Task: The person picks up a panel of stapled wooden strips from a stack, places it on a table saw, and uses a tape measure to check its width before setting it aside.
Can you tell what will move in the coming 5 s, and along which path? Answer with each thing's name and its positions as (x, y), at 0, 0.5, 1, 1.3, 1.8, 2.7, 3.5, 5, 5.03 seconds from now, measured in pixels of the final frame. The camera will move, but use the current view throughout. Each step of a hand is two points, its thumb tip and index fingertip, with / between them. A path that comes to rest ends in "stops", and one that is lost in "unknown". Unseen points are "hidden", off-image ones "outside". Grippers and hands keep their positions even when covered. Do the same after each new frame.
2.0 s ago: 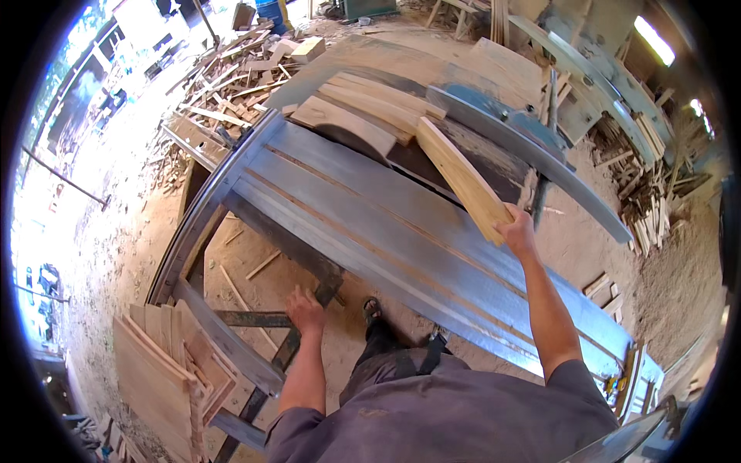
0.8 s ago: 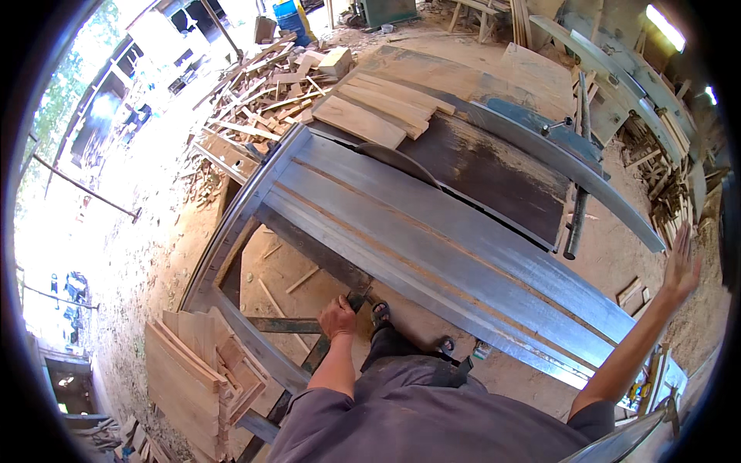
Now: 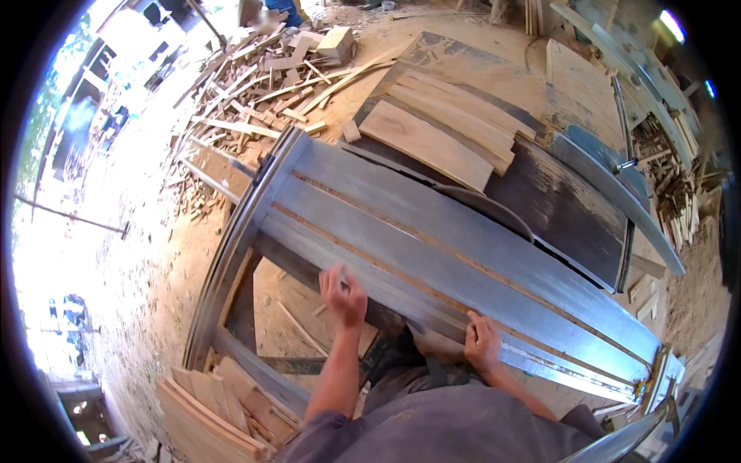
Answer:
small panel of joined wooden strips: (445, 127) (445, 127) (445, 127) (445, 127) (448, 130) (397, 94) (255, 236) outside outside
metal sliding table of the saw: (457, 272) (432, 252) (430, 250) (430, 250) (430, 250) (435, 264) (482, 256) stops
left hand: (349, 272)/(344, 263) (320, 131)/(317, 114) (367, 141)/(363, 140) (396, 104)/(394, 94) (431, 91)/(430, 81) (350, 78)/(327, 83) (207, 165)/(204, 161) outside outside
right hand: (472, 330)/(470, 317) (446, 319)/(441, 305) (434, 313)/(429, 299) (434, 314)/(429, 300) (431, 317)/(431, 302) (431, 314)/(429, 295) (415, 306)/(412, 296) (469, 438)/(438, 432) (467, 440)/(436, 433)

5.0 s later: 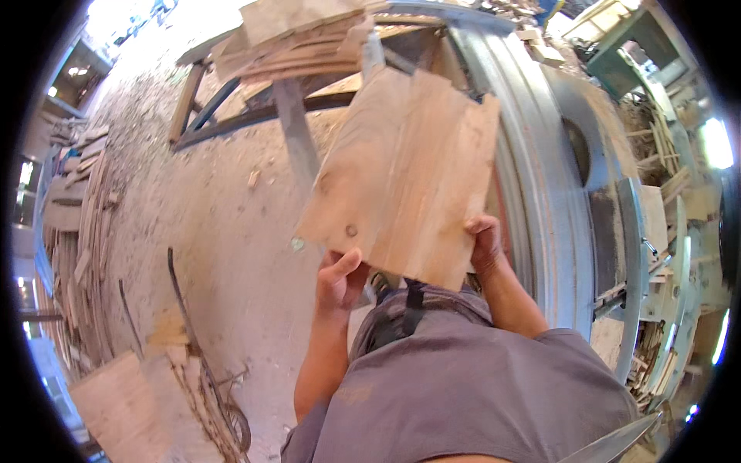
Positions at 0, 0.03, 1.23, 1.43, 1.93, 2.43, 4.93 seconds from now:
small panel of joined wooden strips: (403, 176) (400, 176) (312, 0) (285, 8) (285, 8) (285, 8) hidden
left hand: (356, 254)/(353, 217) (357, 254)/(353, 216) (361, 241)/(346, 238) (358, 269)/(342, 269) outside/(416, 450) outside unknown
right hand: (470, 227)/(446, 203) (468, 226)/(444, 201) outside outside (402, 212)/(397, 214) (361, 248)/(354, 236) (233, 234)/(231, 236)

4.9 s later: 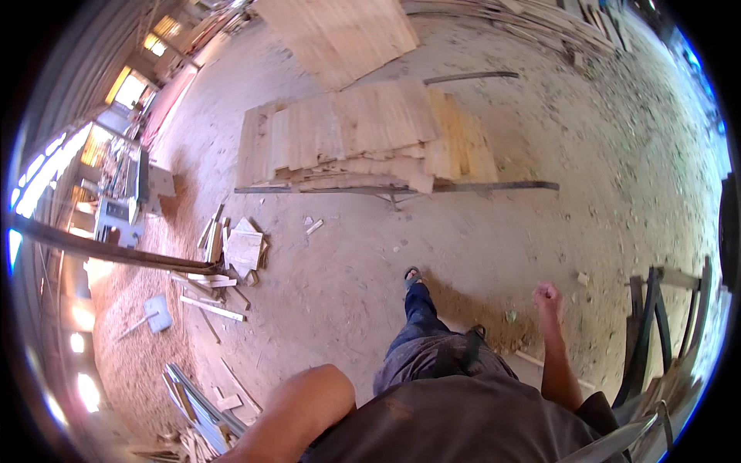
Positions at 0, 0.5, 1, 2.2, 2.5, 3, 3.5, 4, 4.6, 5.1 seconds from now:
large panel of stapled wooden strips: (342, 127) (342, 127) (342, 127) (351, 103) (350, 126) (312, 143) (321, 128) (326, 122) (346, 103) (322, 112)
right hand: (535, 293)/(534, 286) (461, 261)/(459, 254) (449, 223)/(447, 220) (446, 147)/(445, 155) (447, 153)/(447, 163) (423, 192)/(420, 198) (420, 171)/(412, 165) (380, 144)/(381, 140) (340, 110)/(349, 109) (368, 114)/(373, 120)

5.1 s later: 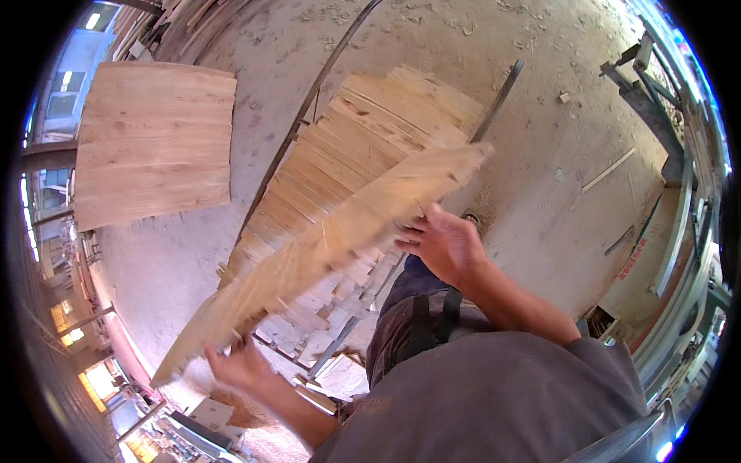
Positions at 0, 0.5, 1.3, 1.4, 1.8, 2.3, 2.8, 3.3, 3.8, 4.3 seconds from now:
large panel of stapled wooden strips: (307, 255) (338, 282) (558, 379) (609, 370) (657, 353) (658, 360) (646, 360) (645, 359) (655, 357) (657, 357)
left hand: (203, 341)/(210, 326) (292, 383)/(277, 377) (421, 393)/(409, 368) (492, 391)/(487, 362) (636, 302)/(632, 274) (663, 308)/(662, 292) (647, 322)/(644, 308) (645, 328)/(640, 313) (642, 349)/(641, 337) (640, 365)/(629, 367)
right hand: (427, 211)/(407, 202) (449, 271)/(447, 258) (576, 411)/(579, 403) (596, 410)/(598, 406) (618, 418)/(625, 408) (623, 417)/(625, 410) (618, 410)/(620, 406) (616, 415)/(614, 411) (623, 412)/(619, 410) (632, 403)/(628, 403)

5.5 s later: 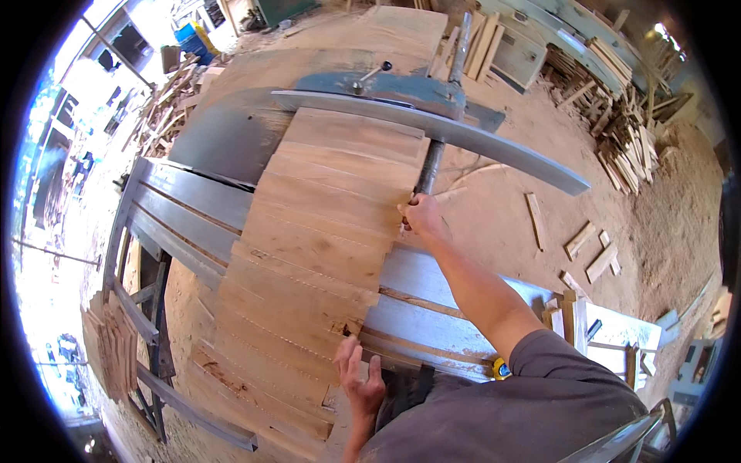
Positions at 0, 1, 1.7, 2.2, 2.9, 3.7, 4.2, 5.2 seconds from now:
large panel of stapled wooden strips: (310, 266) (306, 260) (309, 267) (317, 311) (302, 318) (326, 360) (323, 391) (275, 381)
left hand: (373, 375)/(369, 368) (320, 392)/(325, 378) (303, 383)/(305, 372) (264, 454)/(264, 445) outside outside outside (297, 441)/(306, 436)
right hand: (401, 208)/(409, 208) (419, 200)/(410, 178) (415, 215)/(418, 184) (438, 260)/(411, 243) (406, 321)/(403, 279) (442, 330)/(429, 309) (448, 340)/(441, 323) (366, 292)/(349, 272)

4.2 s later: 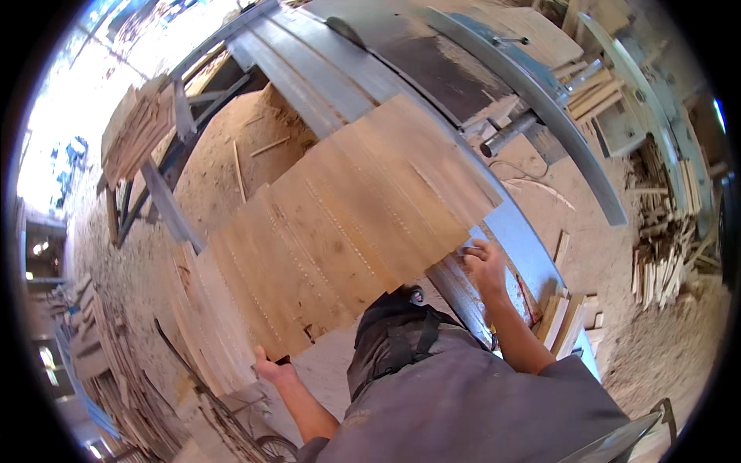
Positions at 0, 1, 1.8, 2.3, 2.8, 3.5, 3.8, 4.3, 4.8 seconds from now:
large panel of stapled wooden strips: (324, 243) (282, 214) (296, 246) (336, 270) (308, 196) (311, 167) (310, 172) (295, 198) (331, 174)
left hand: (256, 344)/(260, 334) (255, 290)/(266, 292) (277, 325)/(288, 323) (303, 367)/(304, 356) (259, 301)/(261, 295) (243, 290)/(247, 286) (251, 290)/(256, 284) (263, 285)/(265, 284) (274, 284)/(275, 279)
right hand: (468, 258)/(469, 242) (423, 178)/(420, 152) (447, 197)/(443, 171) (469, 250)/(467, 224) (421, 185)/(418, 160) (405, 159)/(403, 136) (405, 158)/(400, 137) (417, 157)/(412, 136) (423, 156)/(419, 138)

